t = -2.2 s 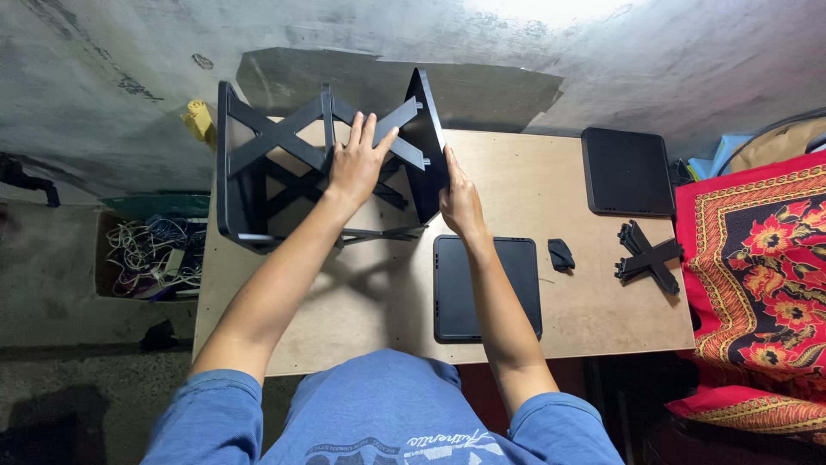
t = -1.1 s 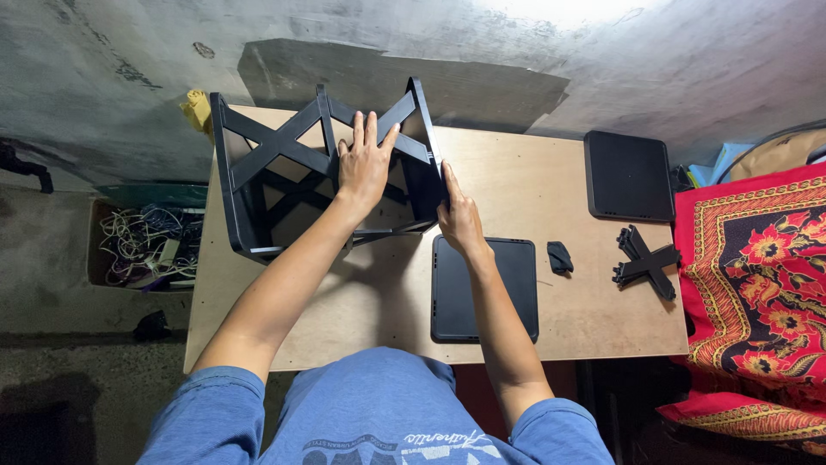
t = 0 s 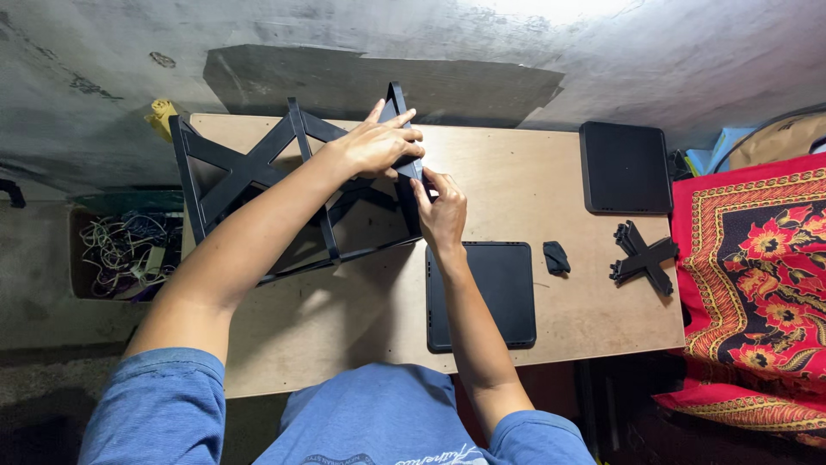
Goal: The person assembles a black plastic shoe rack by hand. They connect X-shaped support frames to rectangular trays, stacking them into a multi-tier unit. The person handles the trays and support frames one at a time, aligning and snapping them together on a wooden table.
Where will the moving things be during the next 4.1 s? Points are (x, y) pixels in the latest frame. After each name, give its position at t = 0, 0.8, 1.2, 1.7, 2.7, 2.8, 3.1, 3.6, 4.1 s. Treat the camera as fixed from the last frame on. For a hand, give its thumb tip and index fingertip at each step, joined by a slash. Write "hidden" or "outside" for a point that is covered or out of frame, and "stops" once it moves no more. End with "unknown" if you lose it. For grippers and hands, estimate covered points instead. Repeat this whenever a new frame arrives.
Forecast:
black multi-tier shoe rack: (302, 181) (321, 190) (316, 187) (316, 187) (326, 177) (326, 178) (325, 181) (330, 193) (322, 209)
left hand: (390, 183)/(422, 154) (401, 141)/(383, 121) (397, 139)/(382, 132) (396, 141)/(381, 120) (362, 211)/(326, 181) (362, 222)/(324, 193) (346, 222)/(322, 192) (343, 143)/(308, 103) (325, 133)/(314, 125)
right hand: (413, 180)/(424, 167) (417, 126)/(421, 101) (419, 125)/(425, 100) (414, 124)/(419, 102) (423, 211)/(430, 195) (424, 213)/(429, 199) (423, 213)/(427, 205) (444, 167)/(451, 160) (423, 140)/(431, 151)

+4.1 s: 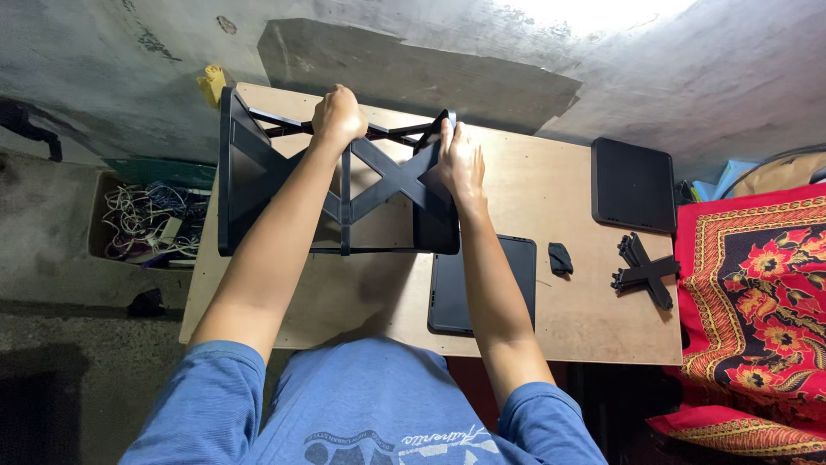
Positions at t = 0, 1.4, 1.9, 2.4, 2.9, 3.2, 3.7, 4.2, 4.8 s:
black multi-tier shoe rack: (341, 178) (338, 170) (340, 167) (342, 169) (350, 169) (343, 162) (342, 176) (346, 190) (343, 179)
left hand: (352, 107)/(342, 99) (434, 159)/(426, 119) (421, 207)/(466, 177) (425, 206)/(465, 176) (391, 205)/(363, 149) (357, 184)/(358, 151) (353, 107)/(361, 101) (357, 117)/(353, 121) (378, 123)/(369, 101)
right hand: (445, 121)/(450, 134) (460, 170)/(457, 147) (436, 206)/(457, 185) (440, 204)/(457, 186) (434, 225)/(441, 220) (438, 216)/(437, 222) (459, 163)/(463, 160) (440, 149)/(455, 138) (430, 126)/(440, 148)

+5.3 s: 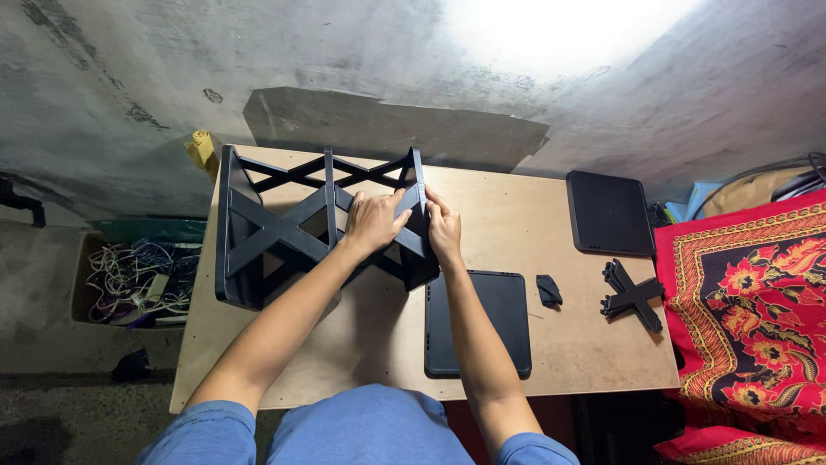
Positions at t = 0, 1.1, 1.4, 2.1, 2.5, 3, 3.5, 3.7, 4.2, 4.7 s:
black multi-tier shoe rack: (325, 222) (332, 217) (332, 219) (332, 216) (351, 195) (365, 172) (341, 172) (341, 165) (315, 161) (274, 144)
left hand: (410, 212)/(402, 189) (404, 249)/(441, 215) (387, 213)/(374, 162) (352, 180)/(335, 182) (305, 153)/(308, 169) (287, 147)/(298, 163) (262, 176)/(278, 176) (256, 199)/(274, 197) (251, 221)/(241, 208) (215, 195)/(208, 183)
right hand: (430, 202)/(424, 188) (427, 251)/(438, 236) (434, 218)/(445, 201) (425, 214)/(430, 194) (473, 188)/(467, 178) (451, 172)/(439, 160) (418, 154)/(411, 142) (435, 180)/(432, 160) (373, 215)/(374, 202) (335, 197)/(339, 176)

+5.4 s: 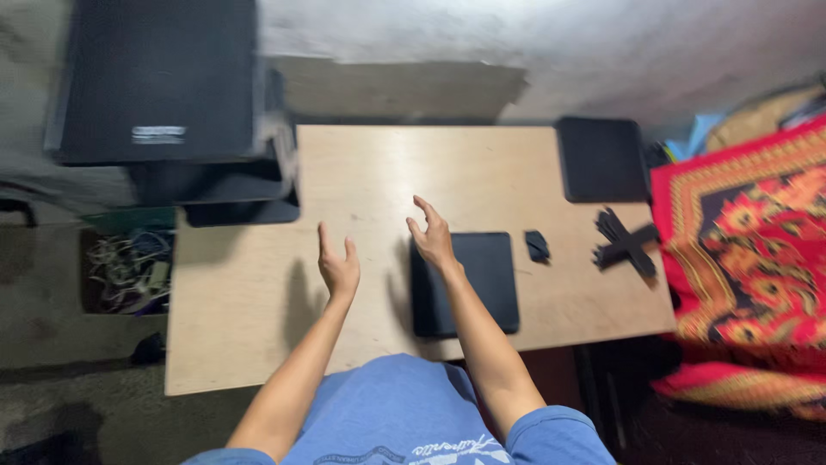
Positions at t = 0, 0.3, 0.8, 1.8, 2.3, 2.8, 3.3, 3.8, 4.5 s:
black X-shaped support frame: (626, 243) (626, 243) (607, 224) (576, 206) (523, 207) (529, 204) (531, 211) (528, 210) (526, 206)
small black cloth: (537, 245) (537, 245) (537, 245) (537, 245) (547, 242) (525, 229) (583, 172) (541, 211) (519, 224)
left hand: (349, 238)/(319, 222) (473, 226)/(464, 198) (552, 239)/(546, 213) (531, 212)/(525, 207) (473, 221)/(479, 214) (480, 231)/(483, 220) stops
right hand: (409, 219)/(417, 195) (526, 213)/(529, 194) (595, 234)/(589, 208) (559, 243)/(569, 222) (533, 234)/(537, 221) (527, 230)/(519, 223) (568, 179)/(567, 165) (536, 217)/(526, 203) (521, 230)/(511, 222)

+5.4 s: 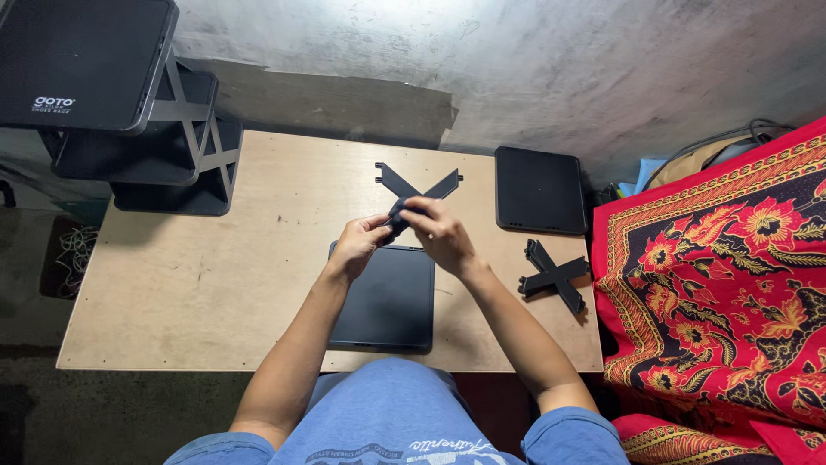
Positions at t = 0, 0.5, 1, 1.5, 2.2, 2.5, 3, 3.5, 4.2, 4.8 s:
black X-shaped support frame: (419, 204) (421, 204) (419, 202) (426, 210) (429, 192) (439, 183) (436, 197) (441, 211) (436, 207) (433, 205)
small black cloth: (400, 213) (469, 171) (398, 216) (490, 172) (457, 210) (455, 209) (441, 201) (483, 173) (450, 191) (419, 208)
left hand: (390, 227)/(398, 215) (391, 228)/(399, 214) (390, 226)/(399, 215) (395, 224)/(406, 214) (395, 169)/(401, 176) (412, 201)/(415, 195) (408, 221)/(415, 214) (409, 230)/(418, 222) (405, 228)/(414, 218) (403, 226)/(412, 219)
right hand: (414, 224)/(403, 215) (476, 179)/(473, 168) (415, 228)/(402, 218) (491, 175)/(490, 161) (448, 206)/(446, 194) (448, 203)/(450, 194) (442, 209)/(440, 195) (488, 176)/(487, 165) (458, 202)/(450, 191) (430, 220)/(421, 209)

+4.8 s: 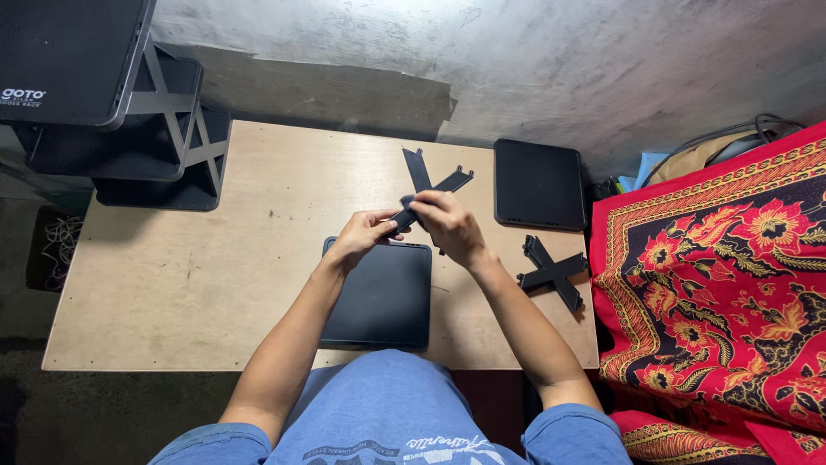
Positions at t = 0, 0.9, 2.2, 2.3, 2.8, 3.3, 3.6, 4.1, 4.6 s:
small black cloth: (410, 204) (412, 202) (404, 210) (409, 206) (458, 162) (426, 195) (468, 164) (402, 211) (474, 160)
right hand: (422, 216)/(413, 205) (418, 218)/(414, 199) (426, 217)/(407, 209) (427, 218)/(410, 209) (458, 178)/(457, 158) (435, 207)/(426, 194) (471, 175)/(468, 160) (416, 219)/(402, 213) (476, 171)/(472, 157)

